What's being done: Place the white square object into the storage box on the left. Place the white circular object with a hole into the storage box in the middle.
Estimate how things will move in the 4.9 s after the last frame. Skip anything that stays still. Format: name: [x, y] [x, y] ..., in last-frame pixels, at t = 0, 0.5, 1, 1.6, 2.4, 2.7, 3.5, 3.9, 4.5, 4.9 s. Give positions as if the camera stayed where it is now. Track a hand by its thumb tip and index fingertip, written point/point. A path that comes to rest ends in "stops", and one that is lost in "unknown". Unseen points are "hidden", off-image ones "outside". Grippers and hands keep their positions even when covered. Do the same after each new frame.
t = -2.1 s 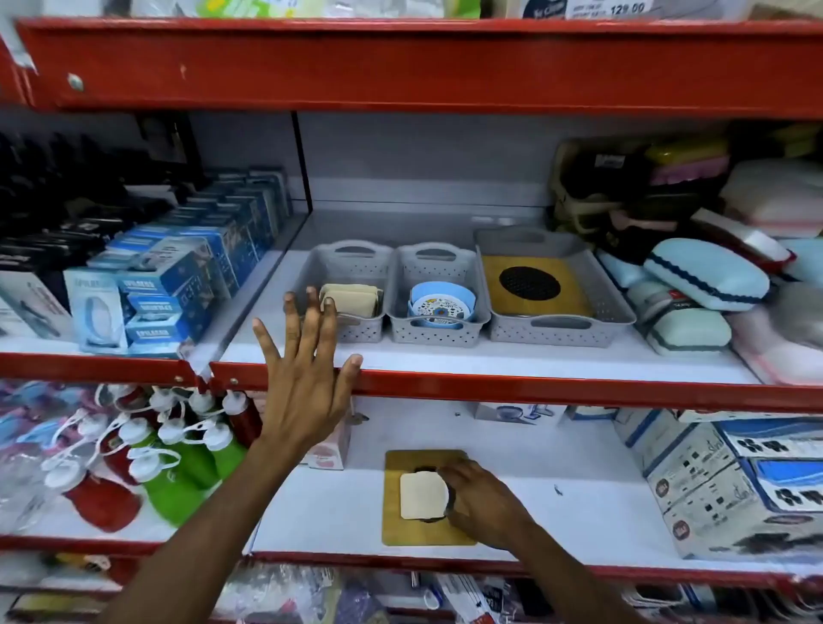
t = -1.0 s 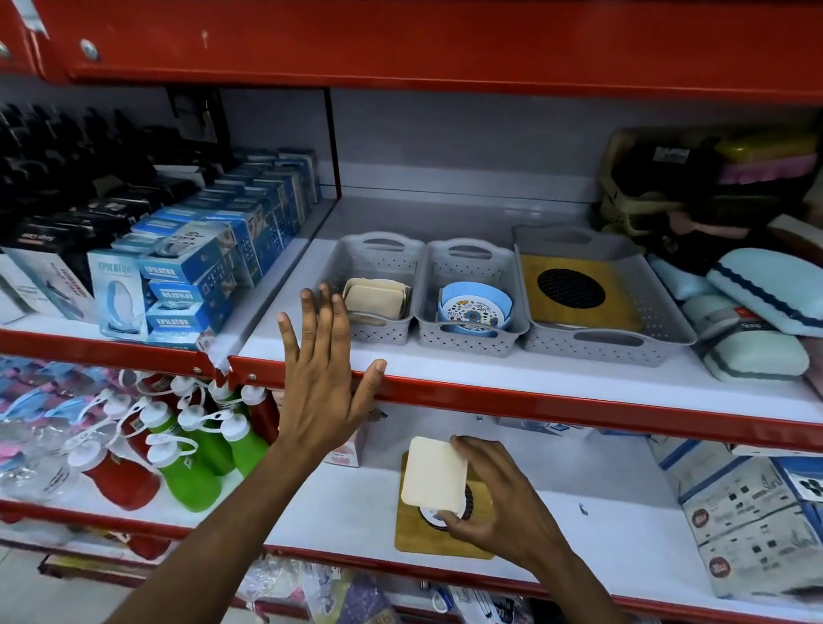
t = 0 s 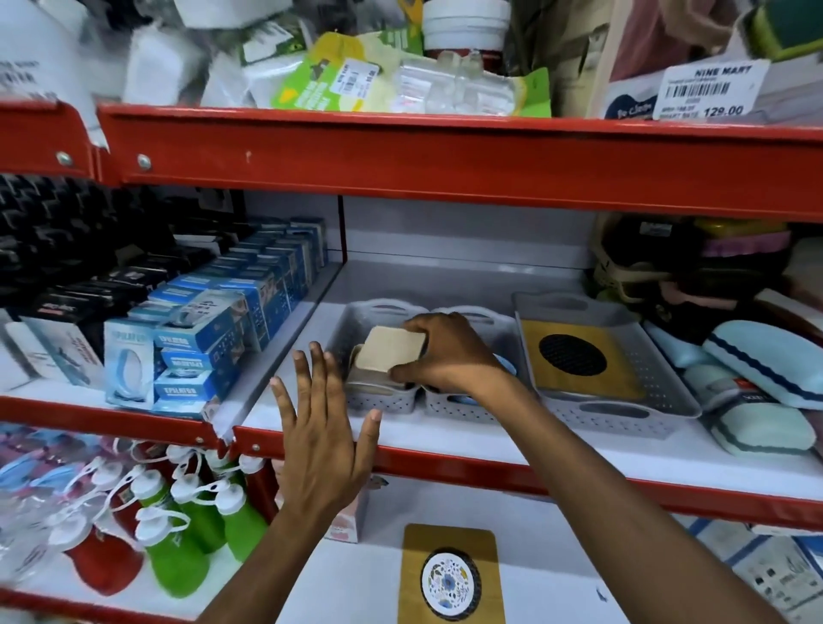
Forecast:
cream-white square drain cover: [390, 351] [374, 364] stops
white round perforated drain cover: [449, 583] [449, 583] [449, 583] [448, 582] [440, 602] [434, 621] [437, 601] [438, 599] [438, 542] [466, 401]
right hand: [387, 379]/[401, 331] [385, 383]/[387, 353] [410, 387]/[418, 322] [464, 594]/[466, 543] [439, 609]/[458, 547] outside/[449, 552] outside/[440, 569] outside/[440, 565] [431, 584]/[451, 494] [446, 439]/[493, 363]

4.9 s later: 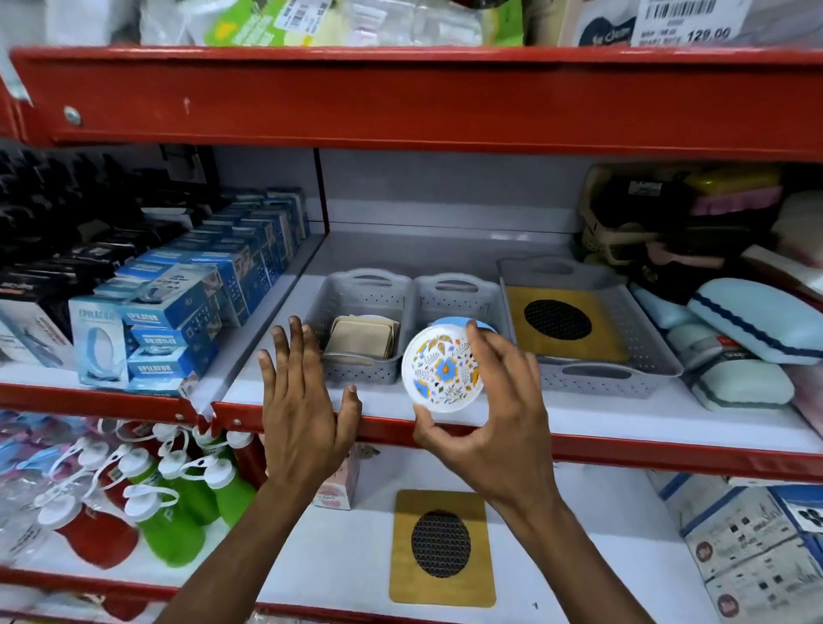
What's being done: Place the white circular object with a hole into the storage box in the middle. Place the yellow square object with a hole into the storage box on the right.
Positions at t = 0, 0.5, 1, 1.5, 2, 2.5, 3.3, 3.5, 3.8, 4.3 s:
white round perforated drain cover: [444, 368] [465, 339] [454, 339] [461, 345] stops
yellow square mat with black mesh: [441, 544] [441, 544] [441, 544] [441, 544] [441, 544] [440, 546] [442, 533] [447, 510] [478, 418] [502, 376]
left hand: [350, 388]/[303, 326] [349, 388]/[304, 326] [349, 388]/[304, 325] [350, 389]/[304, 326] [362, 403]/[320, 343] [402, 540]/[399, 507] [381, 550]/[395, 535] [378, 518]/[384, 510] [382, 426]/[384, 405] [412, 376]/[402, 352]
right hand: [423, 406]/[471, 328] [443, 368]/[489, 310] [446, 351]/[472, 331] [458, 333]/[468, 357] [467, 371]/[470, 318] [497, 543]/[481, 520] [503, 556]/[498, 545] [511, 527]/[512, 524] [565, 444]/[572, 429] [584, 389]/[584, 368]

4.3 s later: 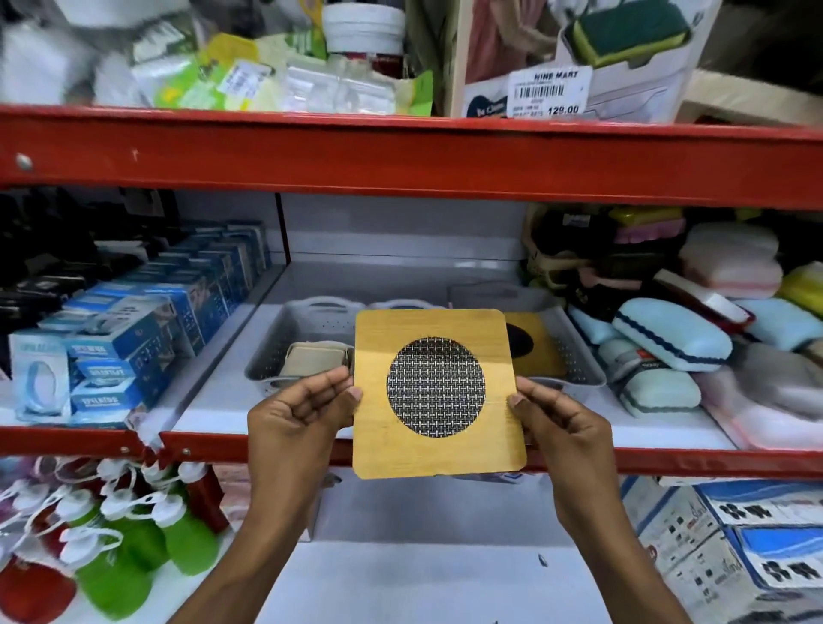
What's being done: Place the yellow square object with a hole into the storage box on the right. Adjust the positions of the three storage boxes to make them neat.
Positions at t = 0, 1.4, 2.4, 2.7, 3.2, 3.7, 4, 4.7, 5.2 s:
yellow square mat with black mesh: [436, 390] [518, 320] [515, 337] [514, 335] [501, 337] stops
left hand: [356, 394]/[347, 371] [495, 336]/[498, 308] [490, 363]/[504, 349] [490, 355]/[503, 349] [412, 316]/[431, 315] [385, 375]/[377, 393] [354, 356]/[382, 354] [291, 378]/[291, 393] [301, 389]/[325, 373]
right hand: [513, 399]/[513, 380] [581, 321]/[558, 328] [553, 363]/[539, 362] [549, 360]/[542, 363] [499, 336]/[482, 330] [438, 379]/[451, 393] [428, 374]/[427, 382] [314, 387]/[339, 387] [396, 389]/[386, 377]

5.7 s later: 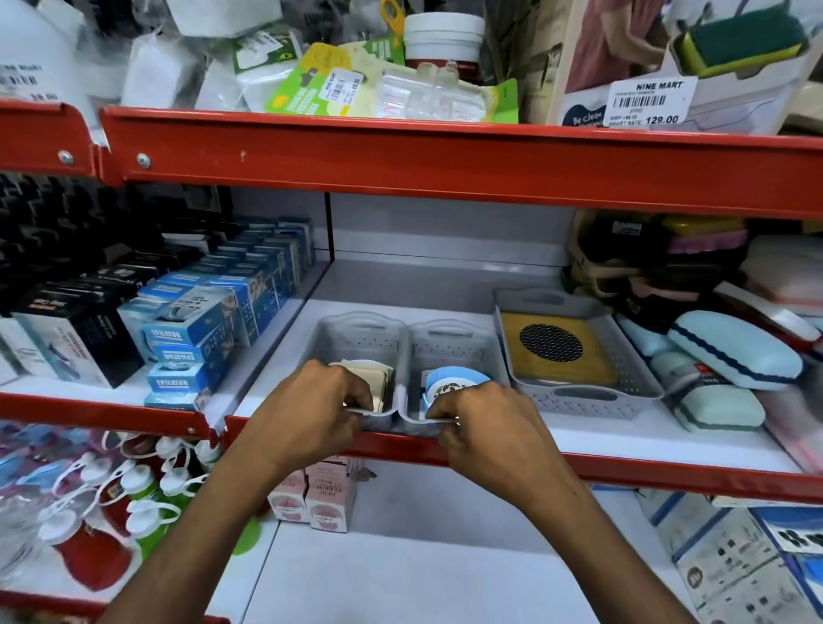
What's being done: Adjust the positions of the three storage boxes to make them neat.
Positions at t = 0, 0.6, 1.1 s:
left hand: [358, 417]/[370, 409] [372, 421]/[383, 402] [402, 417]/[400, 396]
right hand: [448, 421]/[427, 407] [466, 403]/[456, 376] [565, 402]/[538, 391]

